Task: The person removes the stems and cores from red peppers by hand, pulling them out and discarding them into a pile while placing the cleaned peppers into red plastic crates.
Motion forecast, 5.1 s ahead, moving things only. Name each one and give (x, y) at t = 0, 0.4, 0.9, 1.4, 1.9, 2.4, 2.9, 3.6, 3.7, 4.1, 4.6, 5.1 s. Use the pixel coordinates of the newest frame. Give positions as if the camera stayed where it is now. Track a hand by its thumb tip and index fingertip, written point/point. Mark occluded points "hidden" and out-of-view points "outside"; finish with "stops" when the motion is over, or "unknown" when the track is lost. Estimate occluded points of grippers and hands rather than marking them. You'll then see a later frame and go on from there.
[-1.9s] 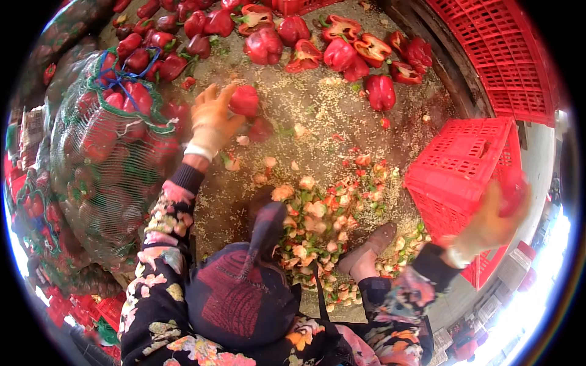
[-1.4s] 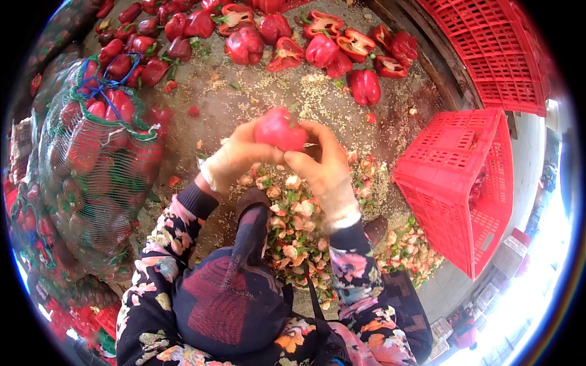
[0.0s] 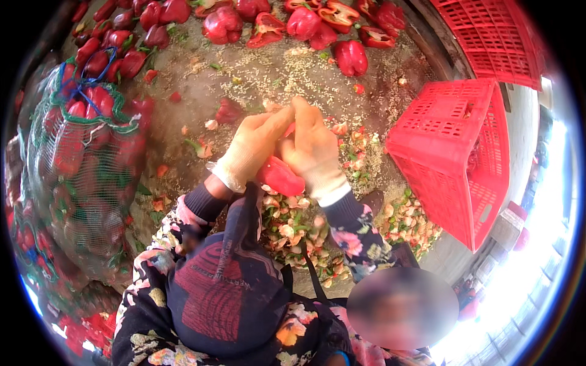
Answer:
red pepper: (280, 170) (265, 136) (338, 126) hidden hidden hidden hidden hidden hidden hidden hidden hidden
small dark red pepper: (229, 112) (229, 112) (229, 112) (263, 122) (283, 136) (277, 162) (269, 138) (264, 136) (262, 138) (320, 120) hidden hidden
red pepper: (143, 108) (143, 108) (143, 108) (143, 108) (143, 108) (143, 108) (143, 108) (143, 108) (143, 108) (143, 108) (211, 88) (280, 147)
left hand: (288, 114)/(296, 125) (247, 103)/(263, 112) (271, 131)/(272, 132) (264, 139)/(264, 107) (282, 162)/(291, 117) (282, 178)/(288, 156) (283, 151)/(284, 124) (285, 149)/(289, 141) (279, 150)/(279, 141) (178, 112)/(163, 93) (211, 88)/(199, 76) (274, 156)/(281, 128)
right hand: (284, 133)/(299, 99) (314, 147)/(334, 114) (345, 135)/(346, 122) (397, 152)/(414, 134) (294, 161)/(300, 123) (292, 165)/(299, 160) (286, 138)/(293, 132) (280, 132)/(284, 131) (277, 134)/(281, 134) (326, 128)/(326, 114) (489, 153)/(508, 150) (290, 153)/(288, 132)

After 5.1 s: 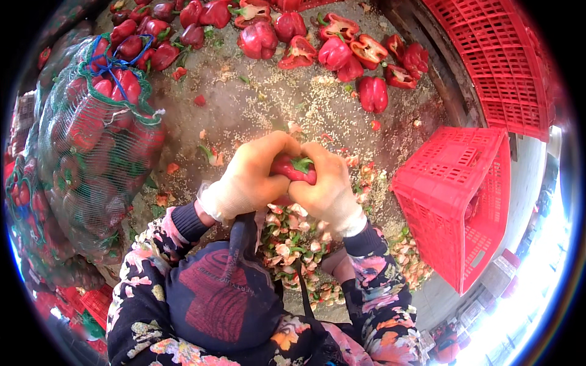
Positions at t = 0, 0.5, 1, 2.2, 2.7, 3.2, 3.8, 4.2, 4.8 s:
red pepper: (293, 170) (289, 159) (294, 154) (355, 187) (476, 213) hidden hidden hidden hidden
large red pepper half: (258, 40) (258, 40) (258, 40) (258, 40) (258, 40) (288, 98) (314, 144) (331, 157) (313, 162)
left hand: (284, 177)/(295, 152) (284, 148)/(280, 135) (285, 154)/(290, 138) (273, 134)/(279, 144) (305, 78)/(299, 41) (271, 61)/(300, 77) (307, 152)/(316, 140) (314, 173)/(321, 155) (322, 158)/(312, 148)
right hand: (299, 177)/(300, 157) (295, 154)/(290, 149) (295, 160)/(311, 151) (345, 193)/(334, 192) (472, 198)/(479, 195) (366, 146)/(386, 119) (315, 160)/(334, 121) (330, 167)/(333, 130) (314, 180)/(319, 141)

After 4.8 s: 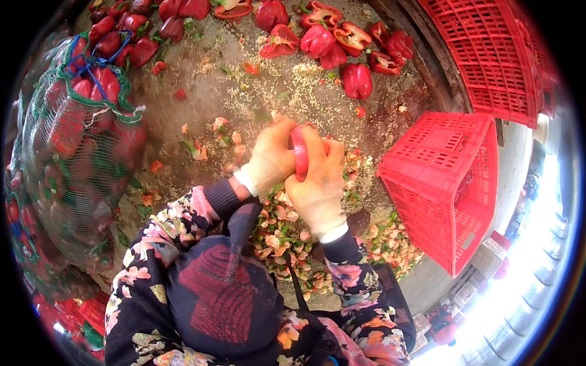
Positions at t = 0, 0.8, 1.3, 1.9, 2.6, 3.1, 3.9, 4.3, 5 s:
large red pepper half: (302, 152) (383, 133) (508, 193) hidden hidden hidden hidden hidden hidden
red pepper half: (233, 7) (233, 7) outside (237, 48) (312, 154) (320, 158) (489, 186) hidden hidden
torn red pepper piece: (279, 42) (279, 42) (279, 42) (279, 42) (279, 42) (279, 42) (279, 42) (288, 38) (297, 68)
left hand: (311, 147)/(300, 138) (270, 108)/(273, 98) (245, 17)/(243, 0) (249, 48)/(245, 48) (315, 186)/(327, 151) (324, 187)/(334, 163) (258, 69)/(250, 55) (282, 44)/(271, 36) (309, 88)/(313, 79)
right hand: (304, 170)/(307, 130) (361, 149)/(381, 115) (491, 180)/(512, 179) (320, 142)/(338, 119) (330, 125)/(323, 137) (325, 133)/(325, 131) (506, 185)/(506, 198) (378, 136)/(385, 134) (327, 97)/(331, 98)

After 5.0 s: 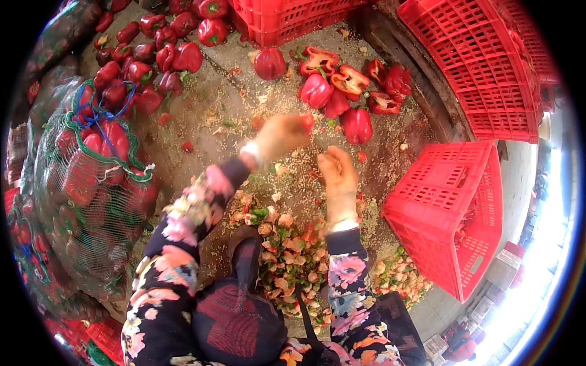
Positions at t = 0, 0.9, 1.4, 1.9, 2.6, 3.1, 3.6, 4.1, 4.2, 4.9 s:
red pepper: (269, 63) (307, 101) (339, 213) (328, 209) (310, 197) (326, 193) (348, 202) (331, 208) (328, 205) hidden
left hand: (318, 139)/(321, 128) (306, 88)/(307, 82) (324, 187)/(335, 166) (320, 178)/(323, 168) (299, 153)/(310, 159) (307, 171)/(308, 163) (326, 190)/(329, 168) (321, 202)/(327, 186) (319, 196)/(325, 181) (330, 101)/(330, 83)
right hand: (334, 150)/(340, 149) (461, 204)/(488, 188) (337, 205)/(337, 182) (341, 205)/(336, 195) (316, 224)/(320, 208) (356, 196)/(357, 181) (342, 193)/(343, 168) (326, 206)/(331, 183) (326, 205)/(331, 184) (447, 210)/(470, 199)

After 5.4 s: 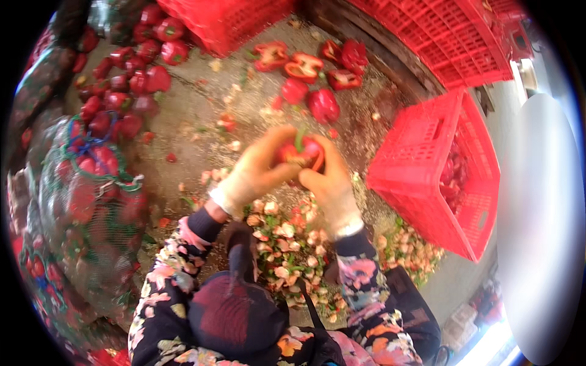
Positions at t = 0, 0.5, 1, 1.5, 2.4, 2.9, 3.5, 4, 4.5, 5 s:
red pepper with green stem: (300, 154) outside hidden hidden hidden hidden (316, 340) (341, 172) hidden hidden
red pepper half: (294, 91) (294, 91) (294, 91) (294, 91) (294, 91) (294, 91) (294, 91) (294, 91) (296, 87) (318, 141)
left hand: (295, 166)/(293, 132) (261, 316)/(265, 349) unknown
right hand: (301, 172)/(312, 138) (346, 339)/(232, 219) unknown

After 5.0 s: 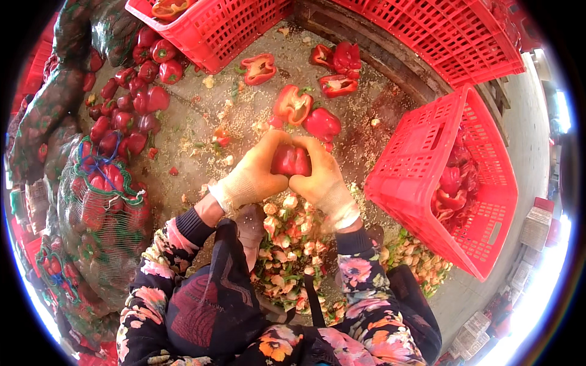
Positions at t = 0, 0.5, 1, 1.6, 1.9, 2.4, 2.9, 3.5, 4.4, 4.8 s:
red pepper half: (291, 160) (279, 202) (271, 183) (261, 175) (267, 189) (262, 179) (299, 190) hidden hidden hidden
red pepper half with stem: (293, 104) (293, 104) (293, 104) (293, 104) (293, 104) (293, 104) (293, 104) (298, 109) (287, 176) (274, 175)
left hand: (287, 177)/(293, 147) (272, 220)/(280, 187) (258, 203)/(274, 166) (264, 177)/(250, 148) (266, 189)/(271, 162) (255, 181)/(260, 161) (235, 171)/(234, 167) (296, 104)/(301, 93) (280, 185)/(290, 164) (275, 193)/(279, 169)
right hand: (294, 175)/(297, 144) (284, 202)/(292, 198) (288, 173)/(285, 159) (269, 191)/(280, 159) (273, 196)/(266, 156) (265, 188)/(262, 164) (317, 189)/(327, 143) (364, 165)/(373, 141) (312, 150)/(299, 153) (256, 190)/(273, 144)

